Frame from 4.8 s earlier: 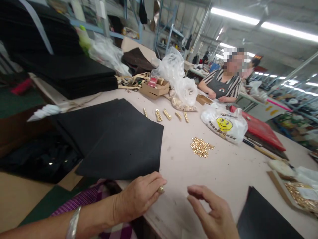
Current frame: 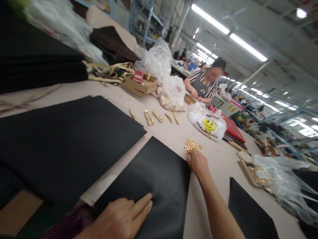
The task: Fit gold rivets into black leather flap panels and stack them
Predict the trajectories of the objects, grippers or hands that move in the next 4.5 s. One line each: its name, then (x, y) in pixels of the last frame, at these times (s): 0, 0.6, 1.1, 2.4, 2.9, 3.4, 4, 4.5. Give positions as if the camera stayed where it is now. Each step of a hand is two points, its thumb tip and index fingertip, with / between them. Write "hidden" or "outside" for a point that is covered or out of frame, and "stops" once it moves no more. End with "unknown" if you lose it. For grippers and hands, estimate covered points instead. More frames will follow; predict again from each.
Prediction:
black leather flap panel: hidden (153, 193) (152, 192) (239, 227) (251, 217) stops
black leather flap panel: (67, 145) (67, 145) (67, 145) (67, 145) (67, 145) (67, 145) (109, 184) (117, 198)
handful of gold rivet bases: hidden hidden hidden outside (155, 231) outside hidden hidden
small gold rivet: hidden (139, 209) (139, 201) (242, 236) outside hidden hidden hidden
right hand: (191, 156)/(189, 156) (152, 200)/(149, 207) (153, 199)/(150, 207) outside/(274, 221) outside/(168, 229) unknown

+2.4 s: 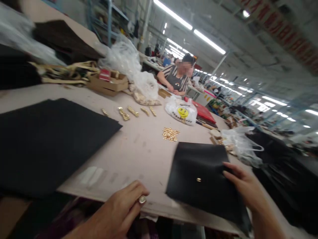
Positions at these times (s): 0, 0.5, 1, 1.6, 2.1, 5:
black leather flap panel: (204, 179) (212, 171) stops
black leather flap panel: (52, 143) (52, 143) (52, 143) (50, 185) (61, 195) (134, 168)
handful of gold rivet bases: (143, 199) (134, 196) (68, 222) hidden hidden hidden
small gold rivet: (199, 179) (213, 189) hidden hidden hidden hidden
left hand: (137, 202)/(147, 200) (125, 201)/(139, 188) (76, 223)/(92, 209) (10, 218)/(50, 194) (36, 214)/(48, 228) (117, 208)/(135, 185)
right hand: (223, 173)/(221, 165) (145, 194)/(145, 192) unknown

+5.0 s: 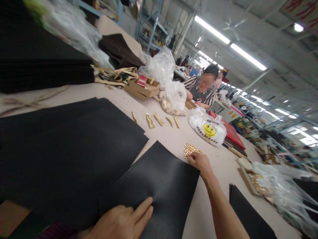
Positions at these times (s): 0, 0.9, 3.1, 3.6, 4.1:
black leather flap panel: (158, 193) (146, 199) outside outside hidden
black leather flap panel: (75, 165) (75, 165) (75, 165) (75, 165) (65, 165)
handful of gold rivet bases: hidden hidden hidden (121, 225) outside
small gold rivet: hidden (145, 208) outside outside hidden
left hand: (131, 235)/(153, 211) outside/(151, 216) outside/(138, 197) unknown
right hand: (191, 157)/(189, 159) (153, 203)/(150, 211) outside outside/(119, 236) (82, 214)/(62, 221)

